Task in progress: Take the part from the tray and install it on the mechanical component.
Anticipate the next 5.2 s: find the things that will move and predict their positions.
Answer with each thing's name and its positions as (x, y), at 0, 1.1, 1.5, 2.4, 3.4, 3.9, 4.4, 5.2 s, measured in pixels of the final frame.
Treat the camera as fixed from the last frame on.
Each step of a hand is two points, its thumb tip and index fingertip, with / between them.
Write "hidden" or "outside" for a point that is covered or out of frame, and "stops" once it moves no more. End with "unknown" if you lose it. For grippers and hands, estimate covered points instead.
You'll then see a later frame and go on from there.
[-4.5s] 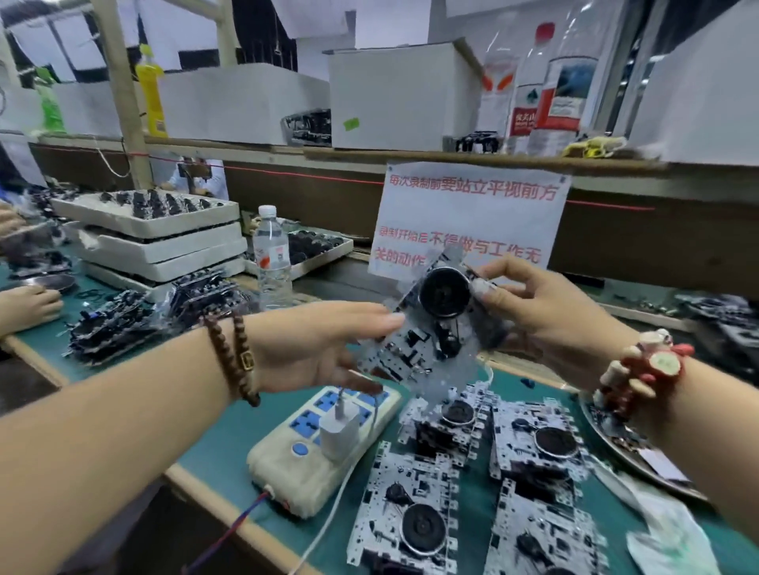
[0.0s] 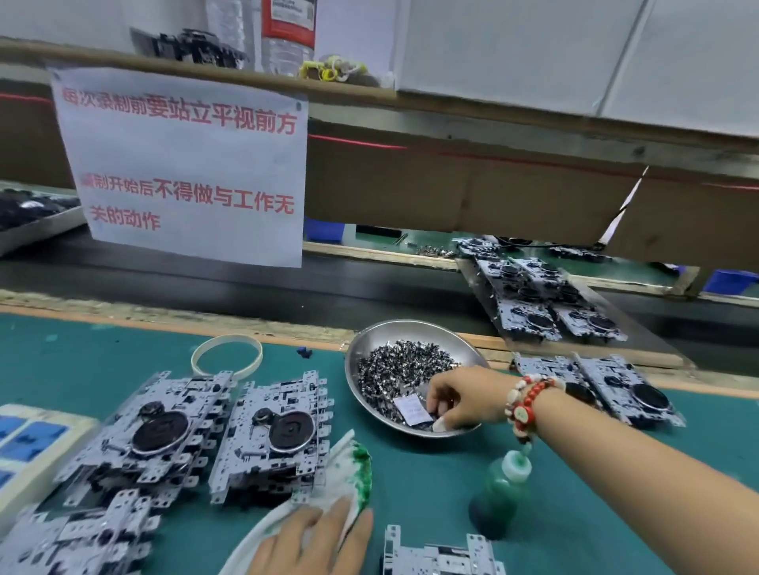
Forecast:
small metal part: (432, 411) (506, 371) (558, 573) (456, 544) (451, 553) stops
left hand: (372, 567)/outside (415, 514)/(432, 471) (455, 531)/(463, 527) (463, 540)/(465, 548) (453, 534)/(450, 552) (449, 543)/(448, 561) stops
right hand: (434, 423)/(427, 413) (500, 363)/(500, 365) (558, 573)/(560, 571) (459, 546)/(463, 542) (452, 558)/(452, 566) (451, 554)/(449, 571) (449, 557)/(448, 560) (451, 555)/(447, 560)

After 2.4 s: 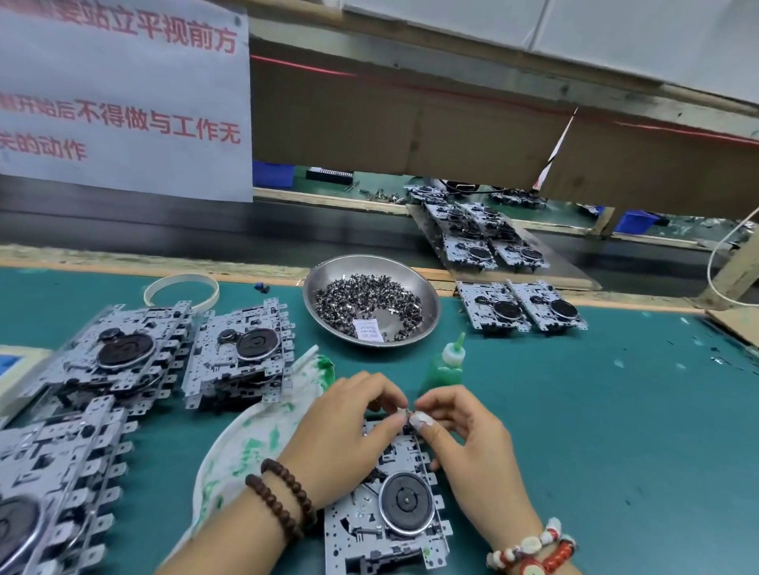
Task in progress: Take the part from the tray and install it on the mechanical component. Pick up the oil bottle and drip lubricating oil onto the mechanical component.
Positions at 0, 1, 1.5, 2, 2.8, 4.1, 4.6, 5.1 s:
green oil squeeze bottle: (445, 371) (445, 371) (445, 371) (445, 371) (445, 371) (445, 371) (444, 374) (476, 390)
small metal part: (407, 415) (402, 423) (401, 422) (403, 424) (404, 426) (407, 424) (404, 432) (404, 432)
left hand: (412, 410)/(413, 411) (404, 408)/(402, 419) (401, 416)/(400, 425) (402, 416)/(401, 426) (401, 419)/(399, 426) (393, 429)/(410, 432) (382, 406)/(400, 399) (390, 415)/(387, 430)
right hand: (410, 417)/(412, 411) (404, 427)/(403, 428) (403, 424)/(401, 433) (402, 427)/(400, 427) (403, 427)/(400, 427) (402, 423)/(403, 412) (414, 398)/(438, 357) (476, 395)/(483, 378)

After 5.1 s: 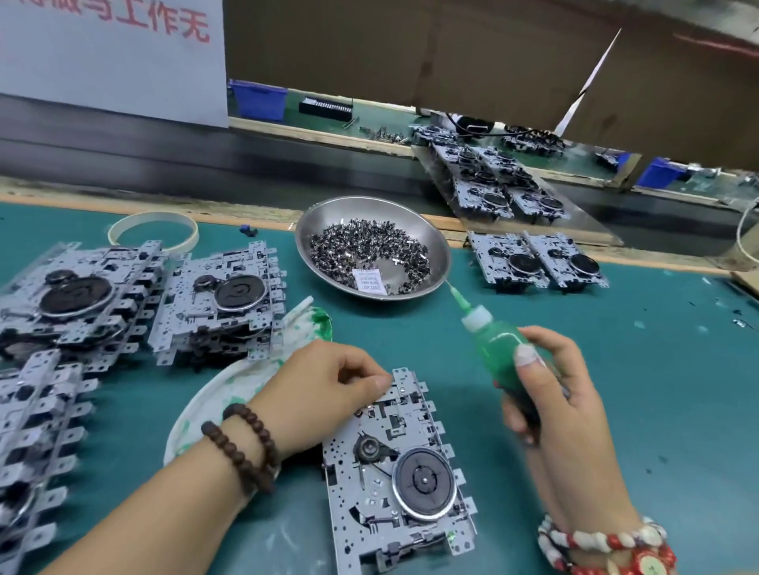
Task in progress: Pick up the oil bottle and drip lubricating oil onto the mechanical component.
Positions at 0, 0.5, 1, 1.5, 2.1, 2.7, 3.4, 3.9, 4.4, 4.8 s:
green oil squeeze bottle: (504, 353) (536, 371) (525, 388) (517, 386) (515, 385) (516, 385) (516, 385) (517, 385) stops
right hand: (501, 359)/(509, 339) (547, 355)/(540, 359) (526, 378)/(519, 360) (520, 370)/(526, 362) (518, 372)/(526, 364) (518, 369)/(527, 364) (521, 368)/(526, 364) (510, 361)/(526, 365) (520, 363)/(528, 369) (528, 367)/(528, 364)

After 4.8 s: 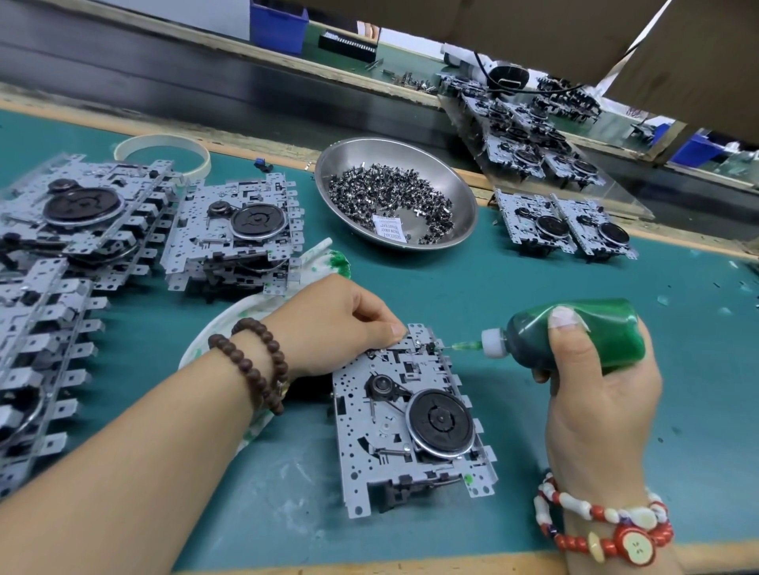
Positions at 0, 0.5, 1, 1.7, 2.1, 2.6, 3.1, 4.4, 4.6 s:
green oil squeeze bottle: (563, 336) (559, 335) (529, 343) (502, 356) (501, 358) (468, 328) (510, 353) (541, 346) (547, 348)
white cloth with green stains: (237, 319) (237, 319) (237, 319) (237, 319) (237, 319) (237, 319) (237, 319) (251, 381) (252, 421)
left hand: (410, 326)/(411, 341) (410, 326)/(410, 340) (418, 318)/(418, 331) (416, 318)/(416, 327) (417, 318)/(416, 328) (408, 322)/(414, 343) (416, 318)/(416, 327) (245, 318)/(211, 293) (292, 336)/(271, 349)
right hand: (568, 319)/(563, 319) (561, 317)/(563, 319) (524, 319)/(516, 332) (491, 338)/(479, 340) (490, 339)/(480, 343) (423, 324)/(452, 323) (498, 328)/(496, 340) (554, 312)/(512, 313) (558, 314)/(515, 315)

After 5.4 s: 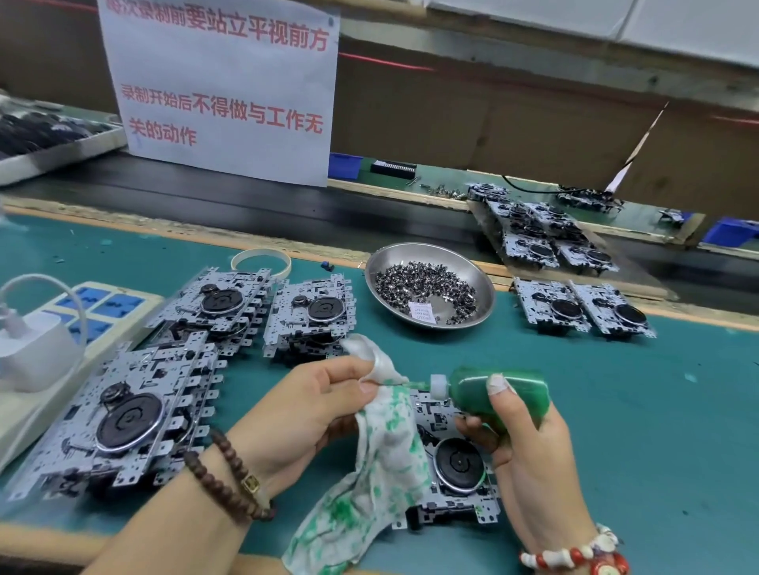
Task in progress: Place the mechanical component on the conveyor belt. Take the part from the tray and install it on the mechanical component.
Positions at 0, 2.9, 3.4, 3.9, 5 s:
metal cassette mechanism with black flywheel: (441, 456) (647, 323) hidden hidden (562, 288)
metal cassette mechanism with black flywheel: (311, 311) (311, 311) (311, 311) (311, 311) (343, 223)
green oil squeeze bottle: (492, 394) (526, 386) stops
white cloth with green stains: (377, 462) (270, 424) stops
left hand: (380, 391)/(394, 386) (524, 332)/(536, 283) unknown
right hand: (492, 388)/(473, 376) (682, 344)/(662, 336) unknown

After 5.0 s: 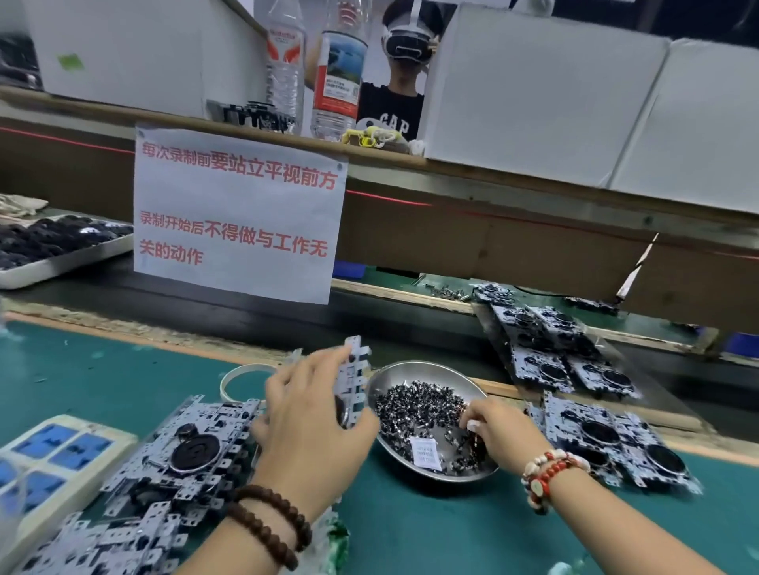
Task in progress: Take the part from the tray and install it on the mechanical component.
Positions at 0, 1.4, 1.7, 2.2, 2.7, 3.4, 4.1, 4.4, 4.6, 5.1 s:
metal cassette mechanism with black flywheel: (332, 385) outside outside outside outside stops
small metal part: (466, 427) outside outside outside outside outside outside outside outside outside
left hand: (372, 395)/(363, 328) outside/(383, 520) outside/(383, 521) (418, 550)/(437, 550) (413, 543)/(434, 541) (409, 539)/(427, 540) (427, 570)/outside (427, 572)/outside outside outside
right hand: (465, 414)/(457, 424) outside outside outside outside outside outside outside outside outside

